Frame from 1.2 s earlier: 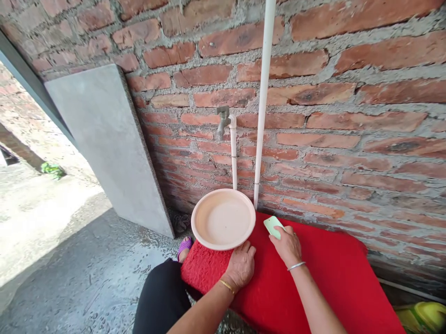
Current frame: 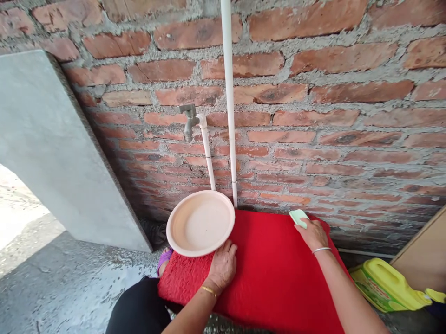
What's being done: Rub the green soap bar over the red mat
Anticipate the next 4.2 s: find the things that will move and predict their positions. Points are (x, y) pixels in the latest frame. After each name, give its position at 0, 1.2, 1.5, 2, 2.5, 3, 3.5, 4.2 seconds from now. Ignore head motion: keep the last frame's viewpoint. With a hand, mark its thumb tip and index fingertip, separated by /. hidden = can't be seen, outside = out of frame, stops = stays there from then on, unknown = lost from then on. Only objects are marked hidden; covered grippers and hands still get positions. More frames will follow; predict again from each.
light green soap-shaped scrub bar: (300, 219) (337, 240) (312, 232) (317, 228) (248, 230) (309, 236) (336, 261) (353, 269)
right hand: (298, 224)/(302, 220) (331, 243)/(335, 240) (315, 241)/(315, 234) (315, 235)/(318, 231) (247, 239)/(247, 232) (309, 243)/(310, 238) (338, 270)/(337, 261) (349, 276)/(348, 267)

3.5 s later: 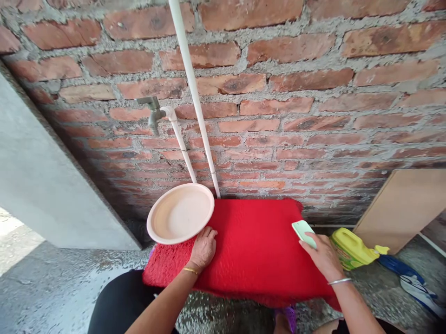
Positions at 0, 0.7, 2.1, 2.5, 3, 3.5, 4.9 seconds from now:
light green soap-shaped scrub bar: (305, 234) (317, 238) (238, 274) (263, 255) (295, 263) (317, 286) hidden
right hand: (305, 240)/(306, 234) (313, 244)/(314, 237) (247, 288)/(241, 277) (263, 267)/(261, 257) (295, 274)/(296, 262) (314, 297)/(316, 283) unknown

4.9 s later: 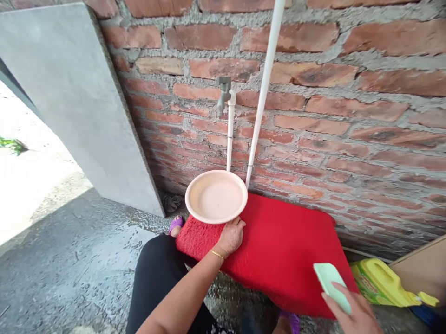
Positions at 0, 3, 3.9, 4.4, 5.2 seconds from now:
light green soap-shaped scrub bar: hidden (256, 235) (255, 244) (244, 232) (278, 246)
left hand: (239, 230)/(245, 228) (211, 227)/(212, 223) (212, 229)/(213, 229) (212, 230)/(213, 229) (237, 239)/(240, 233)

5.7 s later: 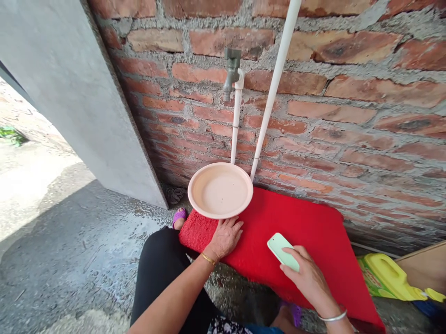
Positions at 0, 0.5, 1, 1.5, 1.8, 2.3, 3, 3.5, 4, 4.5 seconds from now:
light green soap-shaped scrub bar: (283, 251) (289, 262) (300, 271) (286, 263) (277, 258) (278, 247) (270, 238) (280, 248) (293, 255) (308, 262)
right hand: (283, 264)/(279, 251) (295, 280)/(284, 262) (309, 291)/(294, 266) unknown

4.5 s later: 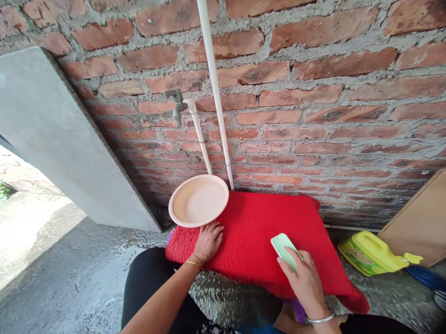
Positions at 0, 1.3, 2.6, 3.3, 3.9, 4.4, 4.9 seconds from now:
light green soap-shaped scrub bar: (286, 250) (306, 270) (282, 233) (267, 219) (260, 204) (252, 192) (246, 199)
right hand: (282, 259)/(286, 248) (311, 286)/(299, 265) (278, 240)/(280, 233) (264, 225)/(267, 219) (257, 209)/(261, 204) (246, 198)/(249, 193) (243, 205)/(245, 199)

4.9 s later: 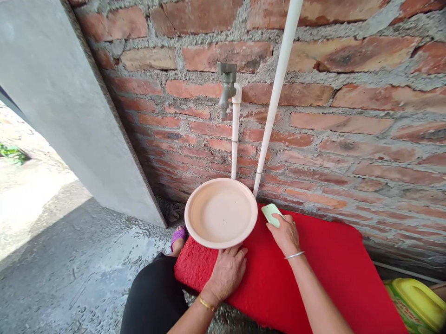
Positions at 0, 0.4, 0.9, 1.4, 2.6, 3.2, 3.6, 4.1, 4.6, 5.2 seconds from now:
light green soap-shaped scrub bar: (272, 215) (275, 222) (271, 228) (325, 248) (375, 255) (332, 232) (323, 226) (346, 234) (379, 263) (393, 277)
right hand: (269, 223)/(271, 215) (270, 231)/(270, 221) (268, 237)/(268, 227) (319, 255)/(322, 246) (364, 255)/(369, 252) (333, 242)/(332, 235) (328, 236)/(326, 229) (341, 243)/(341, 237) (368, 265)/(371, 260) (381, 281)/(383, 274)

